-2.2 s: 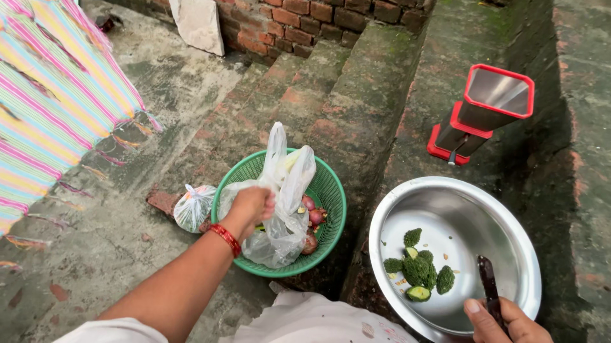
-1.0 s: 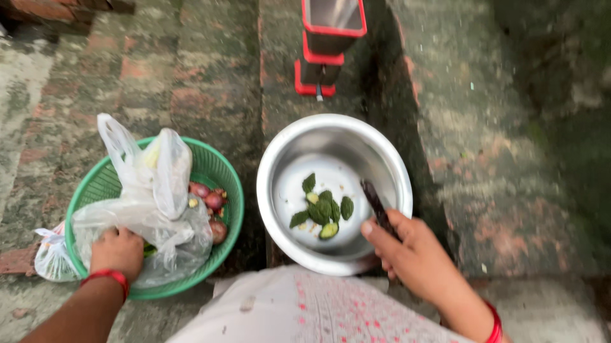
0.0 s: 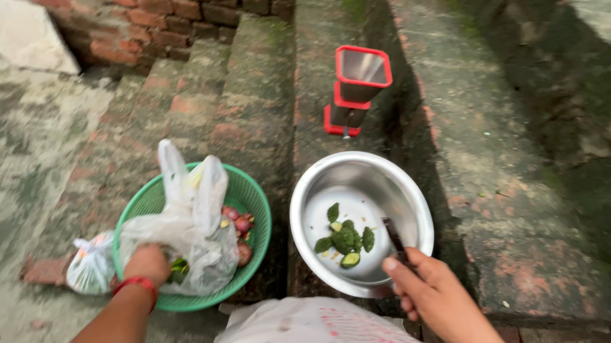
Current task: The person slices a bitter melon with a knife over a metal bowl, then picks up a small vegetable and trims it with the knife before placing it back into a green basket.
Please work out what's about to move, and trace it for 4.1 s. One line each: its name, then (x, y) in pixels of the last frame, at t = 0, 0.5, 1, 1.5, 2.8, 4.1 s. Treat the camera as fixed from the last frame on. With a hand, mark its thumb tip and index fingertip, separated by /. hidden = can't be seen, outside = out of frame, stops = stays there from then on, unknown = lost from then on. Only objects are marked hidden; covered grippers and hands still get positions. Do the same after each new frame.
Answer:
dark-bladed knife with wooden handle: (401, 253) (411, 276) (383, 262) (378, 265) (527, 186) (378, 199)
translucent plastic bag of vegetables: (184, 238) (176, 241) (172, 238) stops
bitter melon with orange seeds: hidden hidden (268, 231) (347, 263) (352, 188) (351, 200)
left hand: (168, 259)/(167, 251) (167, 257)/(156, 254) (255, 239)/(259, 220) (342, 259)/(357, 250) (351, 177)/(356, 180) (357, 171)/(361, 183)
right hand: (385, 265)/(387, 278) (393, 276)/(397, 296) (367, 276)/(367, 281) (355, 273)/(353, 258) (513, 185)/(531, 212) (365, 198)/(375, 206)

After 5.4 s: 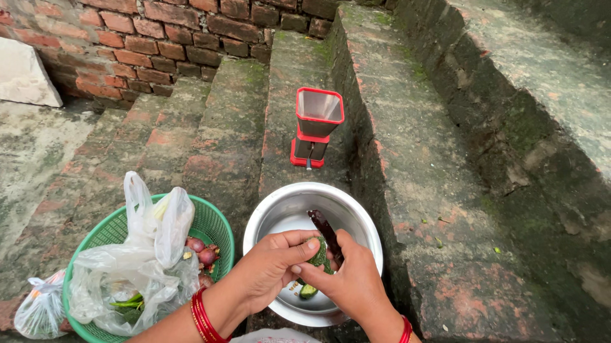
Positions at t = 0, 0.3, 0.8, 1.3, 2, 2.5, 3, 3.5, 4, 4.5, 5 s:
dark-bladed knife with wooden handle: (332, 243) (328, 248) (320, 256) (315, 280) (317, 281) (321, 276) (319, 286) (320, 293) (324, 285) (340, 267) (341, 259)
bitter melon with orange seeds: (316, 252) (315, 253) (315, 243) (310, 245) (312, 243) (312, 238) (304, 250) (311, 255) (305, 257) (301, 245) (304, 246)
left hand: (314, 241)/(328, 240) (315, 241)/(327, 245) (319, 238)/(327, 231) (299, 237)/(322, 230) (303, 236)/(317, 229) (300, 233)/(315, 223) (299, 238)/(310, 230) (309, 237)/(320, 240) (306, 237)/(315, 245) (304, 237)/(304, 239) (298, 237)/(303, 236)
right hand: (295, 271)/(326, 259) (297, 268)/(325, 258) (301, 258)/(318, 264) (312, 252)/(313, 285) (315, 244)/(314, 278) (309, 241)/(317, 278) (312, 241)/(317, 282) (316, 244)/(313, 283) (322, 237)/(318, 280) (332, 259)/(338, 269) (329, 257)/(342, 265)

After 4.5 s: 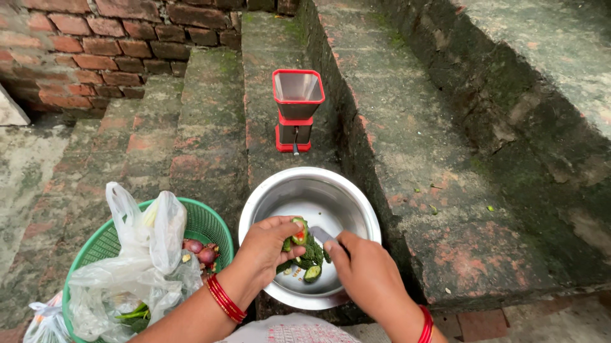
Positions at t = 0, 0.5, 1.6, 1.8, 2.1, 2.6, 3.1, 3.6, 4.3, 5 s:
dark-bladed knife with wooden handle: (339, 248) (338, 239) (216, 204) (211, 206) (214, 205) (215, 211) (212, 205) (232, 194) (318, 249) (309, 247)
bitter melon with orange seeds: (298, 232) (300, 232) (191, 221) (188, 226) (191, 226) (181, 206) (182, 214) (187, 198) (287, 233) (277, 236)
left hand: (299, 223)/(301, 225) (294, 224)/(299, 222) (189, 207)/(199, 205) (183, 210)/(193, 207) (188, 213)/(196, 211) (182, 199)/(178, 196) (172, 208)/(167, 208) (172, 196)/(173, 195) (282, 220)/(296, 206) (274, 241)/(284, 219)
right hand: (330, 240)/(338, 249) (327, 239)/(341, 245) (201, 216)/(211, 210) (195, 219)/(202, 214) (198, 221)/(208, 214) (198, 222)/(211, 217) (199, 209)/(207, 207) (232, 198)/(235, 196) (291, 243)/(294, 233) (304, 247)/(311, 249)

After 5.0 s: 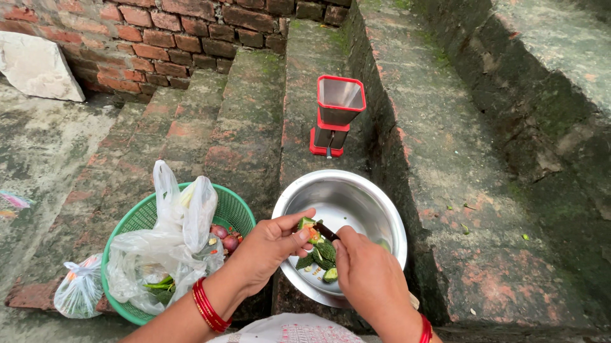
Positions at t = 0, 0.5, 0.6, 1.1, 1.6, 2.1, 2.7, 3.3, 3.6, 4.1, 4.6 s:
dark-bladed knife with wooden handle: (342, 243) (300, 216) (283, 206) (228, 198) (260, 204) (283, 206) (355, 211) (337, 202) (327, 196) (216, 199) (316, 184)
bitter melon with orange seeds: (308, 230) (276, 211) (257, 204) (199, 207) (234, 207) (222, 191) (266, 207) (314, 224) (339, 232) stops
left hand: (306, 233)/(316, 214) (266, 203)/(286, 196) (245, 198)/(265, 188) (179, 199)/(201, 191) (219, 195)/(240, 190) (215, 174)/(230, 184) (327, 206)/(323, 208) (355, 283)/(385, 238) (302, 225)/(310, 168) (265, 210)/(267, 187) (183, 252)/(177, 249)
right hand: (337, 243)/(344, 245) (292, 217)/(299, 218) (273, 210)/(278, 209) (215, 203)/(222, 198) (249, 209)/(253, 205) (268, 205)/(272, 200) (351, 214)/(354, 210) (309, 230)/(305, 200) (315, 206)/(318, 193) (210, 243)/(186, 192) (309, 202)/(309, 181)

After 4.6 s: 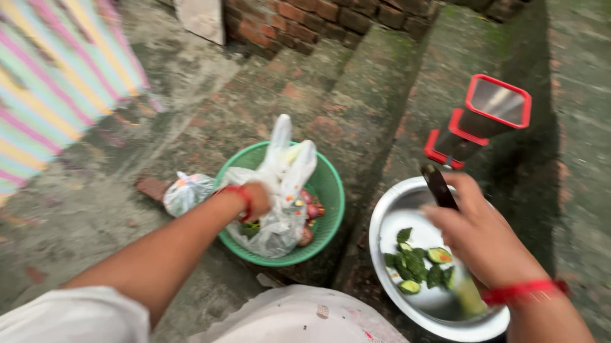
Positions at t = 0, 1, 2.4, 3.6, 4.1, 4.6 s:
dark-bladed knife with wooden handle: (445, 200) (435, 235) (347, 186) (332, 195) (356, 176) (448, 270)
translucent plastic bag of vegetables: (267, 208) (259, 198) stops
small green bitter melon: hidden hidden (303, 198) hidden (296, 187) (430, 263)
left hand: (270, 207)/(265, 202) (311, 209)/(323, 196) (298, 191)/(304, 188) (309, 193)/(313, 192) (291, 178)/(301, 176) (430, 249)/(434, 257)
right hand: (430, 217)/(435, 194) (433, 242)/(423, 237) (328, 179)/(351, 197) (310, 197)/(338, 203) (350, 185)/(365, 175) (413, 270)/(435, 268)

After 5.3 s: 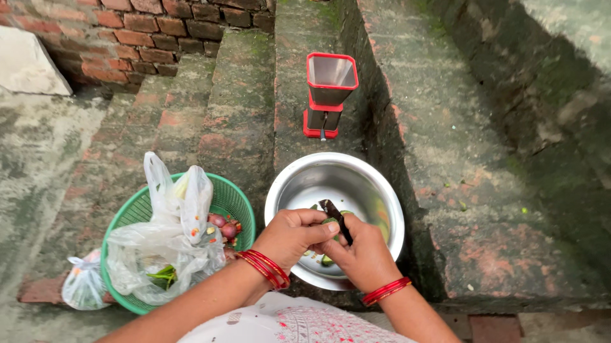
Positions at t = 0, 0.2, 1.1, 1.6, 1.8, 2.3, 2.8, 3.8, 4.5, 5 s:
dark-bladed knife with wooden handle: (343, 227) (342, 230) (350, 240) (359, 223) (357, 219) (349, 218) (353, 216) (368, 218) (363, 219) (364, 222)
left hand: (332, 226)/(337, 231) (331, 226)/(336, 232) (327, 217)/(332, 217) (309, 201)/(310, 190) (236, 197)/(240, 200) (189, 254)/(190, 253) (213, 221)/(215, 217) (163, 254)/(159, 220) (164, 269)/(166, 257) (183, 277)/(179, 265)
right hand: (320, 238)/(328, 233) (322, 239)/(333, 236) (324, 241)/(347, 252) (339, 228)/(363, 232) (340, 231)/(363, 223) (332, 227)/(354, 222) (330, 222)/(350, 223) (349, 224)/(364, 226) (343, 225)/(358, 227) (341, 222)/(359, 218)

